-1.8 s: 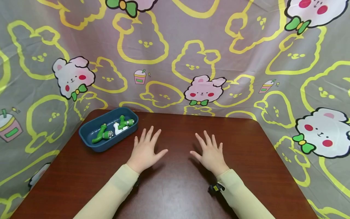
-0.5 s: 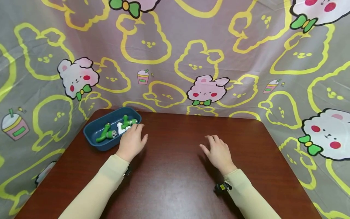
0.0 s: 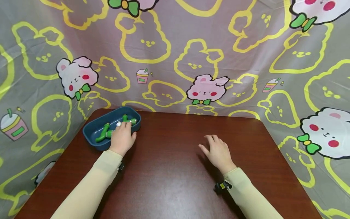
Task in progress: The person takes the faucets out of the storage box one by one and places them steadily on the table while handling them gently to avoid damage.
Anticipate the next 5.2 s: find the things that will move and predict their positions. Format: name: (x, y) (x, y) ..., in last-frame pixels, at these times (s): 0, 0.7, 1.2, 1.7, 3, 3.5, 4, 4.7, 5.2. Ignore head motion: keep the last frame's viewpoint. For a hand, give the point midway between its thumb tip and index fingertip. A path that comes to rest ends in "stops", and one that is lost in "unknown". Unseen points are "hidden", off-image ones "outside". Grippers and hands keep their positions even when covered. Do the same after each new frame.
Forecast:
blue plastic storage box: (112, 128) (112, 127) (112, 127) (112, 127) (124, 127) (130, 127) (137, 128) (147, 128) (152, 128)
left hand: (132, 128) (126, 131) (126, 133) (127, 132) (137, 134) (142, 135) (149, 136) (157, 138) (162, 140)
right hand: (202, 141) (206, 142) (207, 142) (207, 141) (204, 137) (202, 136) (202, 135) (199, 135) (198, 135)

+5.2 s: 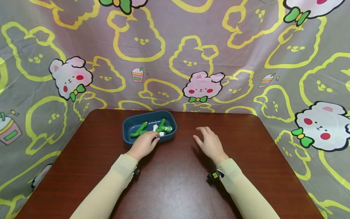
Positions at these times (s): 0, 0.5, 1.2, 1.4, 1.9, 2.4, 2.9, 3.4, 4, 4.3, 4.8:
blue plastic storage box: (149, 128) (155, 129) (161, 131) (162, 131) (164, 132) (165, 132) (165, 133) (165, 133) (168, 133) (170, 134) (173, 135)
left hand: (160, 139) (165, 141) (170, 144) (171, 144) (173, 146) (171, 146) (159, 145) (155, 146) (159, 147) (161, 147) (164, 148)
right hand: (195, 132) (193, 133) (190, 135) (189, 136) (186, 141) (185, 144) (186, 143) (186, 143) (190, 143) (192, 144) (196, 146)

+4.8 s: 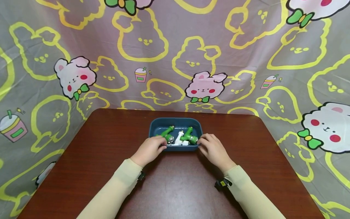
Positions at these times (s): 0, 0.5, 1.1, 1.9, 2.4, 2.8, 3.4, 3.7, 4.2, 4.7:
blue plastic storage box: (176, 134) (178, 135) (180, 136) (181, 137) (181, 137) (181, 136) (180, 137) (181, 138) (182, 140) (182, 142)
left hand: (166, 148) (169, 148) (170, 149) (165, 141) (153, 134) (153, 133) (153, 134) (154, 135) (154, 137) (154, 140)
right hand: (198, 146) (200, 147) (201, 149) (205, 143) (206, 135) (206, 133) (206, 134) (207, 135) (208, 137) (209, 140)

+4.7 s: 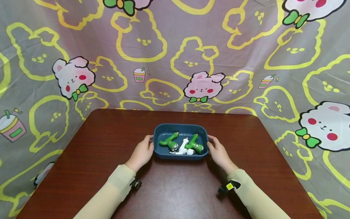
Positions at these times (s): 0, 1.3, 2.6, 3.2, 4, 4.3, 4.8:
right hand: (207, 139) (208, 141) (200, 143) (197, 147) (196, 150) stops

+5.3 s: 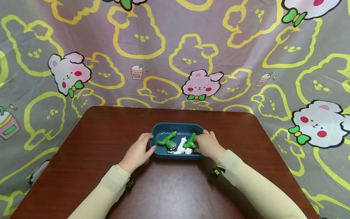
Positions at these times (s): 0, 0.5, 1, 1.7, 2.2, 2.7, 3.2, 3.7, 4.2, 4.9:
green plastic faucet: (191, 142) (191, 142) (192, 141) (190, 139) (196, 132) (207, 126) (212, 122) (212, 122) (211, 125) (210, 127)
right hand: (194, 148) (194, 145) (194, 142) (192, 140) (199, 134) (210, 127) (215, 123) (214, 122) (212, 125) (210, 128)

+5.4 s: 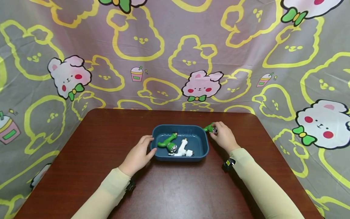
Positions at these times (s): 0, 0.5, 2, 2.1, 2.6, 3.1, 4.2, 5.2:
right hand: (211, 130) (211, 133) (212, 129) (211, 129) (203, 128) (193, 131) (174, 142) (172, 148)

